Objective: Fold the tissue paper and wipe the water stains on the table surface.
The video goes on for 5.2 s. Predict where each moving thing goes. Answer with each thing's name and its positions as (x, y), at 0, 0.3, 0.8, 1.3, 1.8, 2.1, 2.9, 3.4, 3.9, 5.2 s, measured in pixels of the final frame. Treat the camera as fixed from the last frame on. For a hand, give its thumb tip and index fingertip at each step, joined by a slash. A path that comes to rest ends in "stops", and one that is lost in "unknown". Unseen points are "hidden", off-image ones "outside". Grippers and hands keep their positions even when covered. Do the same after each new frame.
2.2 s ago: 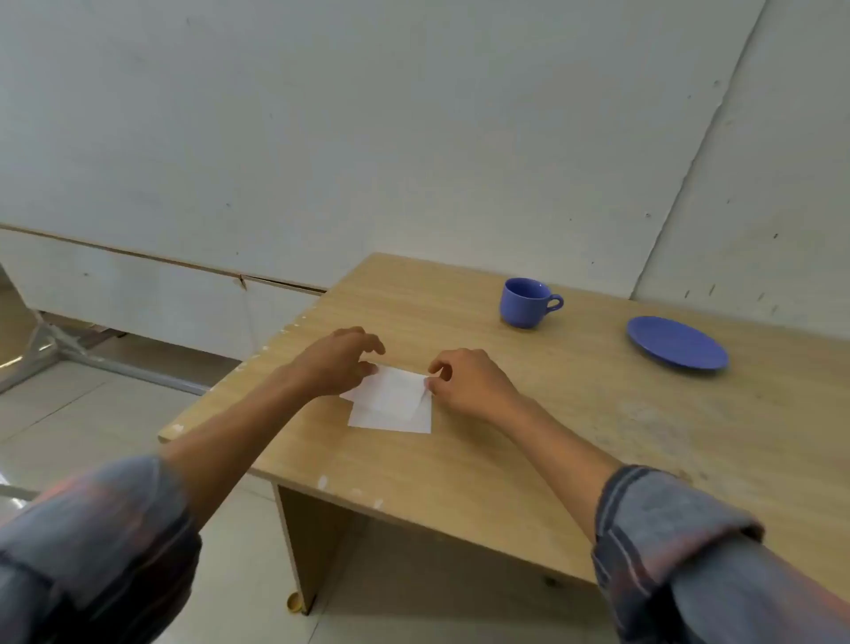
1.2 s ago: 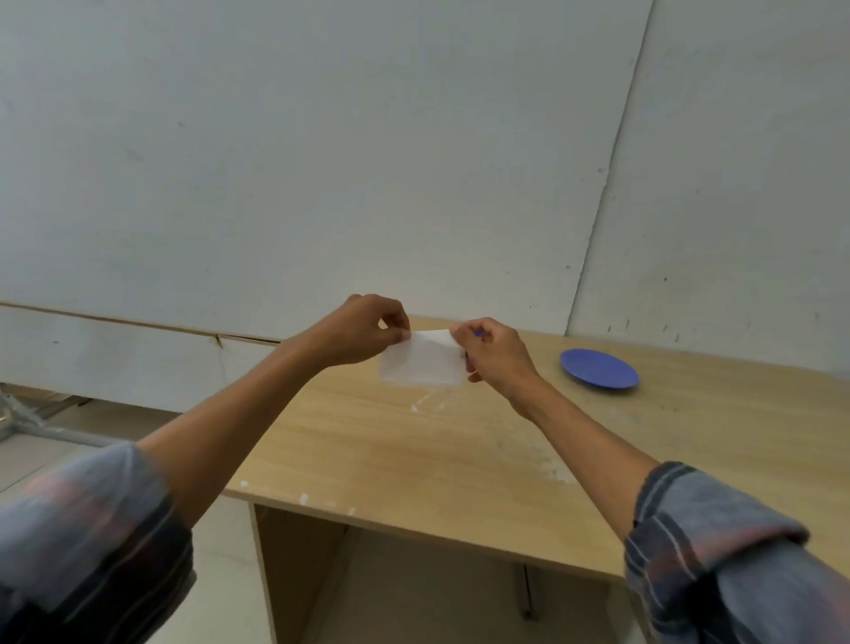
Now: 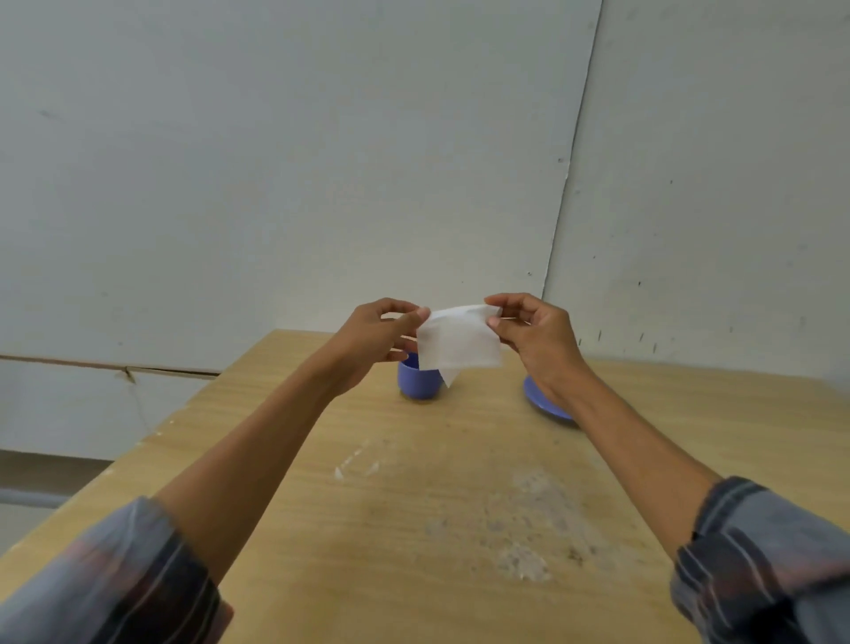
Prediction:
white tissue paper: (458, 339) (446, 337) (444, 347) (435, 336) (426, 337) (415, 346) (416, 350) (424, 353) (435, 346) (460, 347)
left hand: (428, 310)/(424, 315) (416, 315)/(407, 300) (424, 307)/(426, 293) (410, 292)/(412, 294) (402, 322)/(409, 294) (392, 314)/(396, 294) (416, 312)/(417, 302) (421, 331)/(423, 325) (404, 340)/(424, 335) (450, 320)/(460, 322)
right hand: (490, 322)/(487, 302) (490, 327)/(488, 299) (492, 284)/(486, 298) (489, 300)/(477, 311) (467, 312)/(470, 301) (452, 317)/(454, 302) (442, 329)/(441, 322) (438, 337)/(443, 324) (457, 332)/(453, 327) (462, 332)/(471, 330)

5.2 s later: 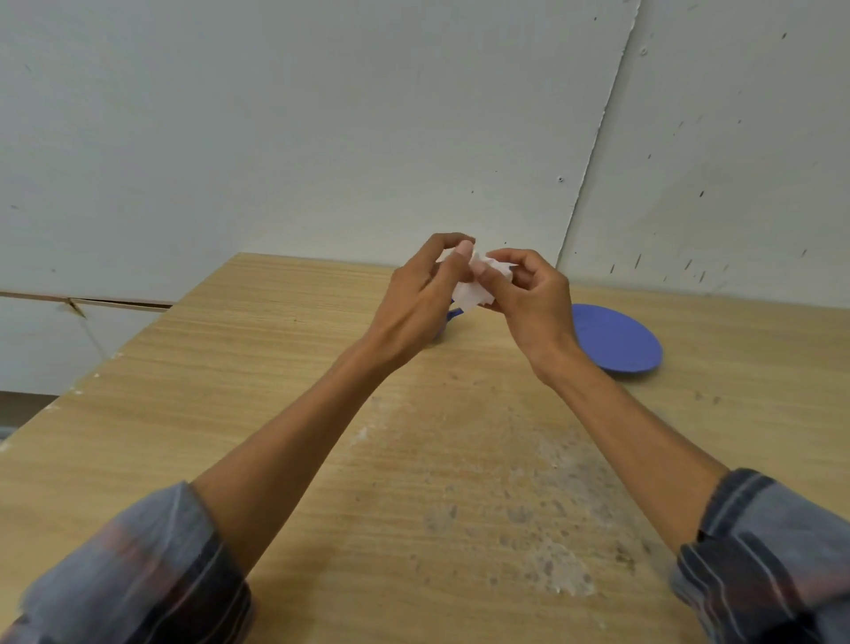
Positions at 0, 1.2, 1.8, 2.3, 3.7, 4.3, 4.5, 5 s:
white tissue paper: (475, 280) (463, 302) (357, 281) (344, 291) (407, 317) (405, 346) (445, 323) (442, 331)
blue cup: (441, 324) (414, 302) (302, 295) (291, 305) stops
left hand: (464, 241)/(477, 245) (422, 323)/(398, 263) (312, 313)/(286, 256) (296, 322)/(272, 267) (369, 365)/(379, 345) (365, 361)/(371, 343) stops
right hand: (479, 259)/(490, 256) (460, 299)/(455, 290) (356, 291)/(350, 285) (341, 301)/(337, 295) (419, 314)/(402, 310) (438, 362)/(404, 361) (476, 331)/(446, 321) (471, 345)/(438, 335)

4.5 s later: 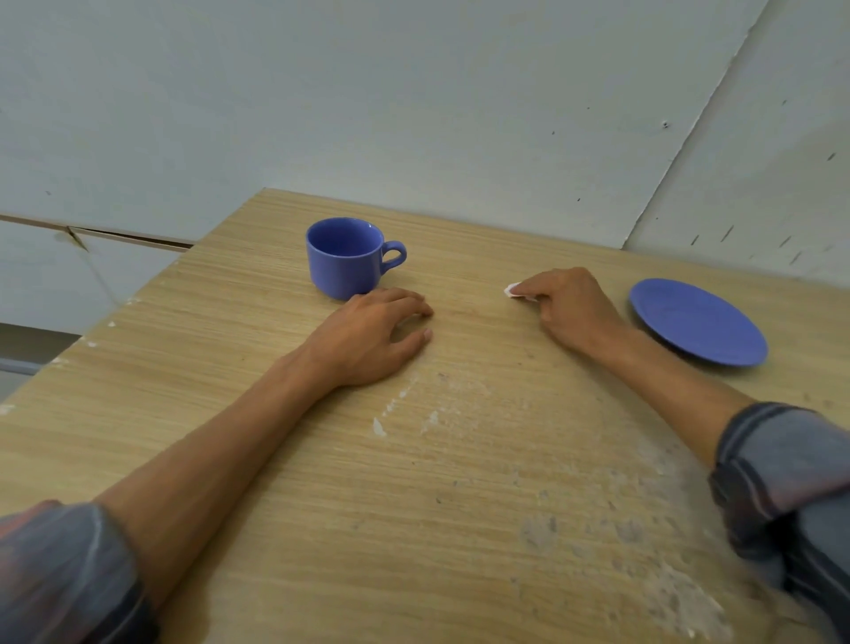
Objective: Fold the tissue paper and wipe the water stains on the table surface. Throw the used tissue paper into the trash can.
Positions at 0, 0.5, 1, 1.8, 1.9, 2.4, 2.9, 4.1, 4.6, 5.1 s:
white tissue paper: (513, 289) (512, 299) (478, 313) (480, 295) (483, 289) (494, 291) (508, 278) (500, 321) (510, 291) (535, 286)
left hand: (429, 328)/(431, 307) (429, 328)/(431, 307) (428, 328)/(430, 307) (450, 290)/(459, 280) (471, 293)/(474, 278) (483, 278)/(477, 270) (507, 259)/(514, 267) (488, 317)/(497, 318) (493, 288)/(501, 294) (522, 279)/(525, 282)
right hand: (551, 302)/(514, 288) (545, 319)/(506, 304) (515, 334)/(474, 325) (489, 288)/(476, 267) (493, 279)/(487, 263) (505, 278)/(500, 265) (509, 271)/(511, 267) (553, 333)/(543, 319) (552, 332)/(543, 320) (563, 331)/(559, 317)

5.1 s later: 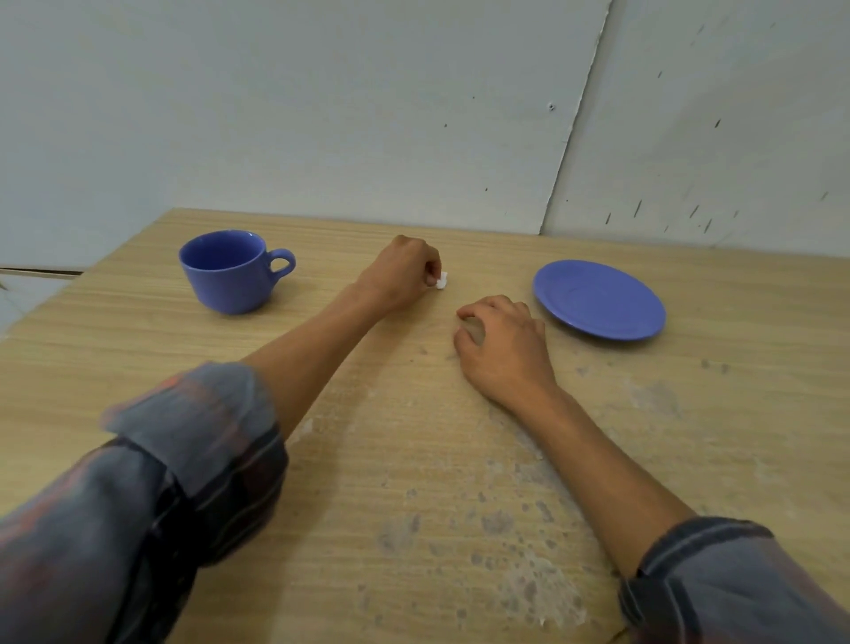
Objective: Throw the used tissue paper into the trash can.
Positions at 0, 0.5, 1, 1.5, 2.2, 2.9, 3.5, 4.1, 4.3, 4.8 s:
white tissue paper: (440, 280) (447, 292) (375, 314) (400, 292) (383, 284) (401, 308) (454, 299) (431, 320) (399, 357) (508, 289)
left hand: (425, 275)/(431, 278) (433, 285)/(439, 289) (355, 309)/(365, 311) (394, 287)/(391, 291) (374, 279)/(375, 283) (387, 303)/(392, 306) (443, 297)/(441, 296) (409, 313)/(420, 317) (385, 348)/(397, 357) (510, 269)/(504, 261)
right hand: (459, 323)/(460, 309) (467, 316)/(474, 305) (448, 326)/(453, 311) (452, 323)/(455, 309) (457, 320)/(459, 305) (457, 326)/(455, 312) (471, 322)/(469, 310) (470, 325)/(464, 311) (474, 321)/(459, 308) (535, 305)/(533, 290)

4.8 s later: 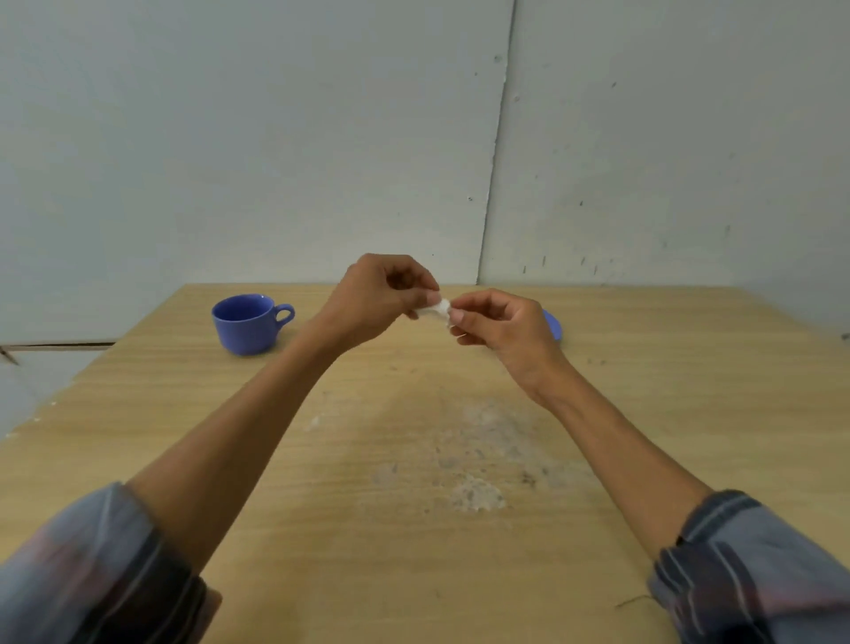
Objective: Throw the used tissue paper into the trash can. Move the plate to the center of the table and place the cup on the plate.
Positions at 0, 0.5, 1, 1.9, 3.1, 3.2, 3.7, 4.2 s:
white tissue paper: (437, 308) (627, 279) outside outside hidden hidden hidden hidden
blue plate: (547, 327) (547, 327) (547, 327) (547, 327) (547, 327) (547, 327) (547, 327) (514, 326)
left hand: (436, 297)/(433, 293) (621, 288)/(627, 277) outside outside outside outside (572, 320)/(575, 323) (475, 311)/(469, 306)
right hand: (452, 315)/(451, 308) (626, 282)/(623, 278) outside outside outside outside (639, 340)/(626, 338) (563, 330)/(555, 332)

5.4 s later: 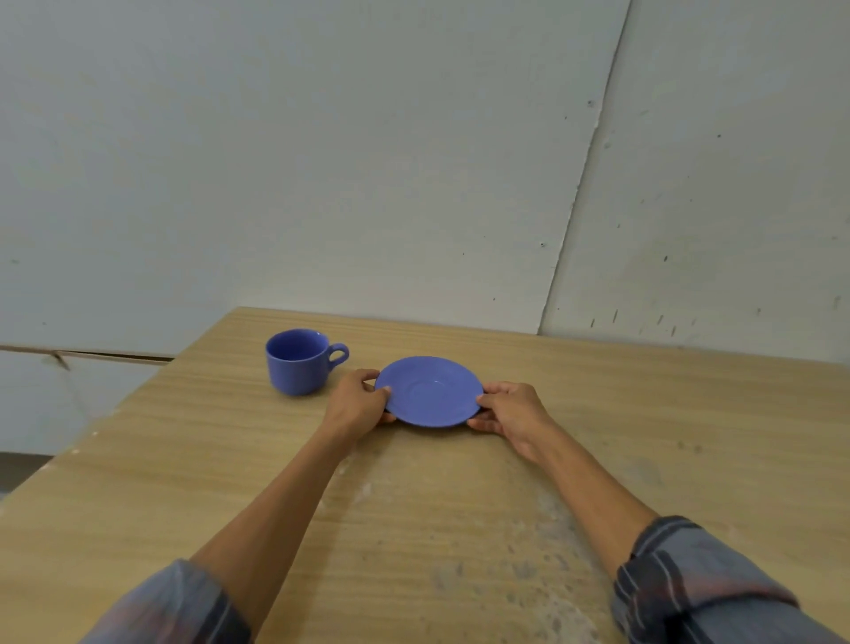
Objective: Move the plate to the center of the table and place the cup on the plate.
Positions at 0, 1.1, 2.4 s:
blue cup: (297, 361) (304, 362) (429, 360)
left hand: (384, 388)/(374, 371) (305, 378)/(263, 334) (441, 371)/(419, 335)
right hand: (479, 403)/(473, 394) (335, 354)/(331, 344) (473, 357)/(463, 353)

